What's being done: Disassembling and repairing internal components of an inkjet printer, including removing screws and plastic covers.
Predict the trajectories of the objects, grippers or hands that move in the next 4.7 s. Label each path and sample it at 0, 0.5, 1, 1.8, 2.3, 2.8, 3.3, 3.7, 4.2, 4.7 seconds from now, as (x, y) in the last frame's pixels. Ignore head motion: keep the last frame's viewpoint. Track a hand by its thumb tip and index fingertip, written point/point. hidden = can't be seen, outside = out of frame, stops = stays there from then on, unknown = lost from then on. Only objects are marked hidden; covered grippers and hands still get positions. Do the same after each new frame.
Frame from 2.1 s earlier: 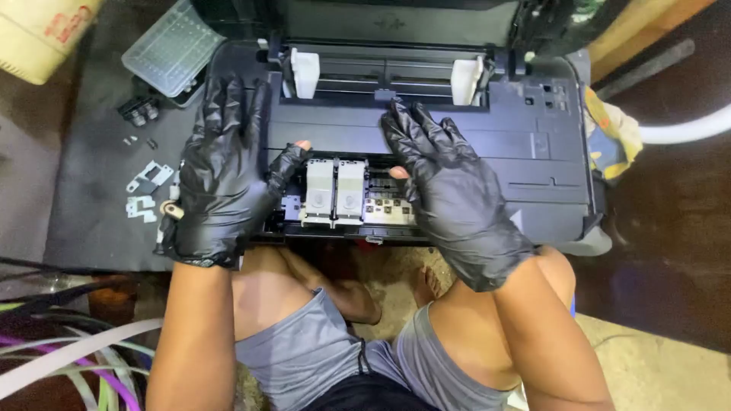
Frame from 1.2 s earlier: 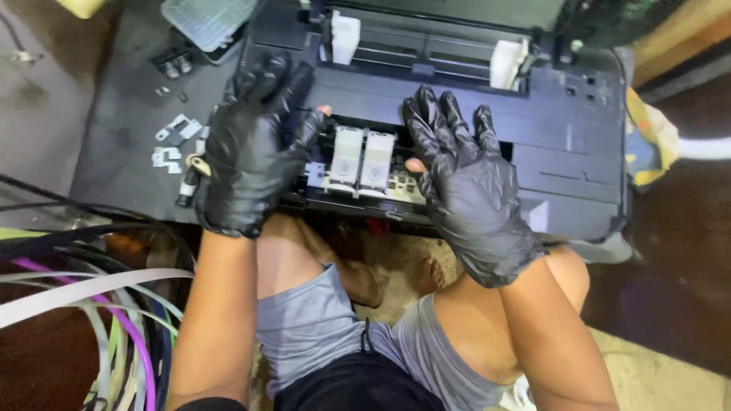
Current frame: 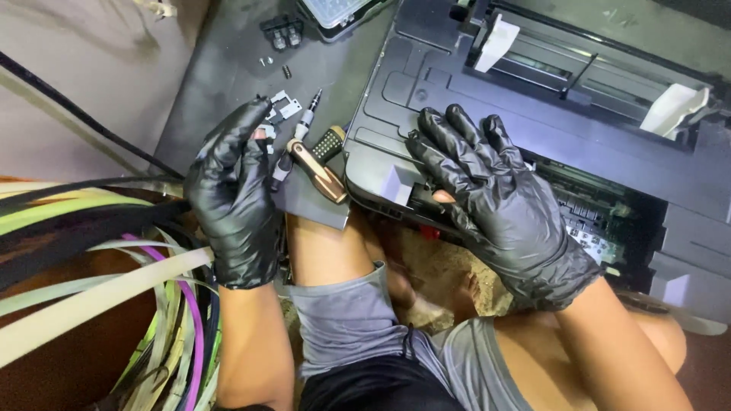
black plastic button assembly with clear tabs: (282, 31) (282, 31) (288, 32) (292, 43) (343, 104) (413, 157) (436, 158) (450, 158) (567, 161) (619, 182)
left hand: (265, 142)/(260, 111) (263, 55)/(264, 27) (281, 37)/(281, 12) (280, 58)/(278, 36) (307, 126)/(305, 93) (381, 175)/(380, 141) (371, 149)/(381, 118) (395, 173)/(426, 121) (460, 163)/(462, 106) (506, 151)/(498, 64)
right hand: (431, 209)/(413, 142) (429, 195)/(417, 129) (429, 183)/(410, 120) (427, 191)/(413, 130) (429, 204)/(421, 135) (422, 190)/(423, 149) (449, 174)/(443, 165) (468, 186)/(464, 164) (596, 185)/(608, 169) (674, 215)/(686, 136)

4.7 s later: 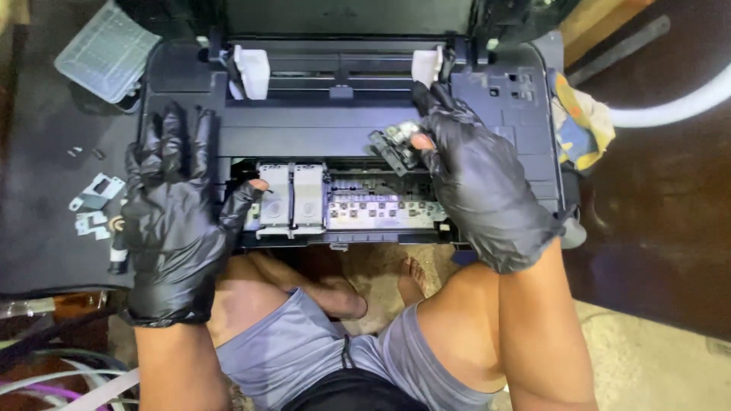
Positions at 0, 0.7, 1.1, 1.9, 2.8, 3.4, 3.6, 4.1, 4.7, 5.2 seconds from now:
black plastic button assembly with clear tabs: (394, 146) (498, 137) (488, 127) (354, 150) (438, 100) (438, 117) (444, 115) (436, 112) (446, 113) (461, 127)
left hand: (283, 156)/(240, 83) (259, 161)/(222, 96) (250, 168)/(214, 104) (203, 170)/(211, 163) (194, 171)/(205, 166) (305, 221)/(261, 199) (314, 223)/(264, 196) (241, 266)/(163, 260) (251, 268)/(211, 249) (247, 268)/(226, 248)
right hand: (443, 159)/(413, 93) (522, 140)/(509, 134) (510, 132)/(497, 119) (395, 152)/(363, 111) (461, 93)/(466, 68) (460, 106)/(460, 87) (467, 110)/(461, 98) (460, 105)/(459, 84) (460, 111)/(452, 105) (474, 122)/(467, 105)

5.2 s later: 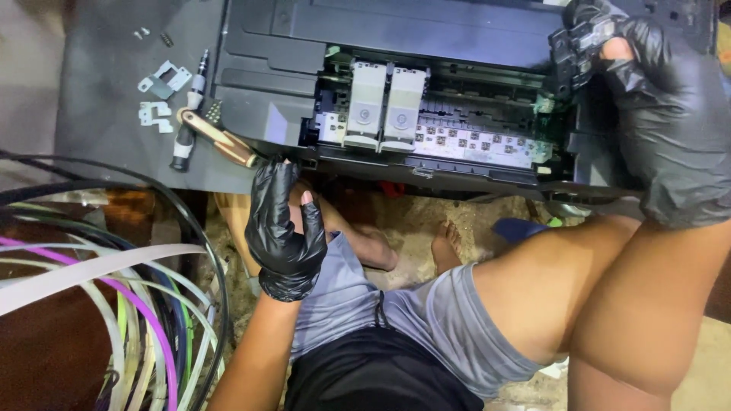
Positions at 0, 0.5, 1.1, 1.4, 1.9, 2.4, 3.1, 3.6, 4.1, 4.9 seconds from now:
black plastic button assembly with clear tabs: (579, 50) (569, 87) (699, 46) outside outside outside outside outside outside outside
left hand: (304, 192)/(287, 166) (382, 183)/(400, 167) (500, 111)/(488, 15) (483, 115)/(493, 8) (479, 120)/(497, 7) (486, 88)/(498, 4) (483, 84)/(494, 7) (486, 92)/(494, 21) (483, 87)/(499, 24) (480, 91)/(500, 27)
right hand: (602, 43)/(593, 22) (596, 76)/(583, 57) outside outside outside outside outside outside outside outside

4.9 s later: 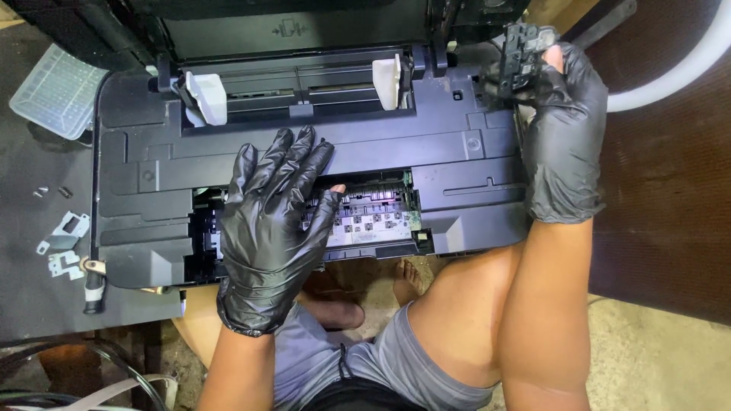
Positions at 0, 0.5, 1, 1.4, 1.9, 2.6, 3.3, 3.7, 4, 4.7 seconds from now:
black plastic button assembly with clear tabs: (525, 55) (538, 50) (483, 80) (352, 154) (341, 152) (337, 150) (338, 155) (339, 151) (336, 151) (338, 161)
small silver metal bracket with two prongs: (65, 264) (65, 264) (65, 264) (65, 264) (65, 264) (65, 251) (56, 258) (46, 260) (1, 278) (141, 203)
left hand: (333, 195)/(327, 147) (333, 196)/(327, 148) (338, 199)/(326, 144) (274, 239)/(259, 213) (72, 288)/outside (68, 254)/(44, 259) (76, 258)/(42, 263) (53, 267)/(22, 258) outside (133, 210)/(95, 197)
right hand: (549, 53)/(522, 50) (568, 50)/(539, 51) (510, 64)/(506, 91) (366, 122)/(390, 128) (348, 121)/(374, 124) (363, 115)/(365, 118) (360, 121)/(372, 118) (363, 119)/(371, 117) (358, 118)/(366, 114) (418, 148)/(415, 133)

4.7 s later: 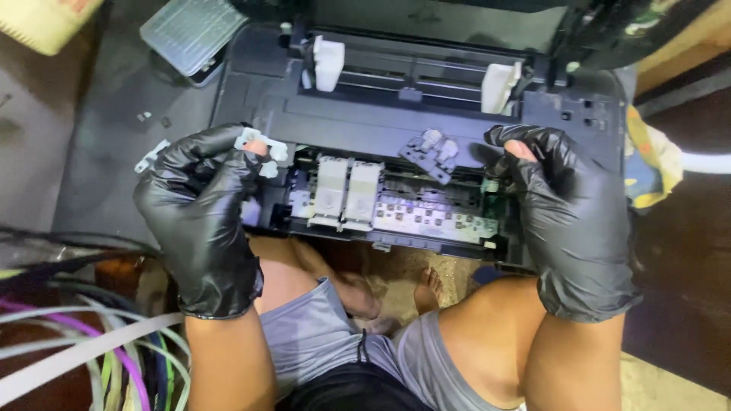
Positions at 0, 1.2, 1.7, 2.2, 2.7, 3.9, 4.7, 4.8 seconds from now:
small silver metal bracket with two prongs: (262, 150) (512, 158) (504, 154) (493, 165) (500, 166) (573, 117) stops
left hand: (256, 153)/(232, 134) (515, 157)/(520, 129) (504, 155)/(505, 131) (483, 144)/(483, 135) (484, 152)/(485, 142) (570, 97)/(565, 95) stops
right hand: (515, 157)/(513, 144) (537, 178)/(533, 162) (515, 174)/(514, 159) (512, 181)/(510, 174) (536, 178)/(524, 160) (679, 129)/(661, 114) (634, 144)/(626, 130) (630, 142)/(621, 129)

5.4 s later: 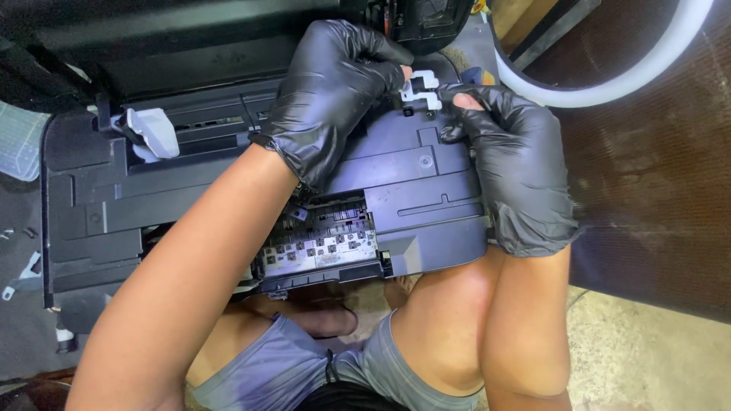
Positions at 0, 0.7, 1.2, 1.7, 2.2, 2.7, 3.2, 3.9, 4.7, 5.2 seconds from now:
small silver metal bracket with two prongs: (420, 90) (350, 146) (291, 191) (258, 219) (238, 226) (228, 237) (132, 281) (11, 310) (42, 313) (2, 331)
left hand: (397, 77)/(409, 60) (311, 148)/(317, 130) (222, 209)/(236, 184) (209, 234)/(215, 202) (195, 247)/(188, 211) (230, 254)/(186, 222) (138, 284)/(77, 269) (31, 326)/(4, 337) (52, 323)/(24, 328) (22, 326)/outside
right hand: (460, 107)/(458, 93) (388, 166)/(385, 148) (339, 207)/(337, 186) (309, 224)/(306, 205) (287, 237)/(283, 223) (275, 248)/(269, 233) (249, 285)/(227, 257) (246, 264)/(232, 248) (263, 262)/(251, 243) (329, 209)/(300, 177)

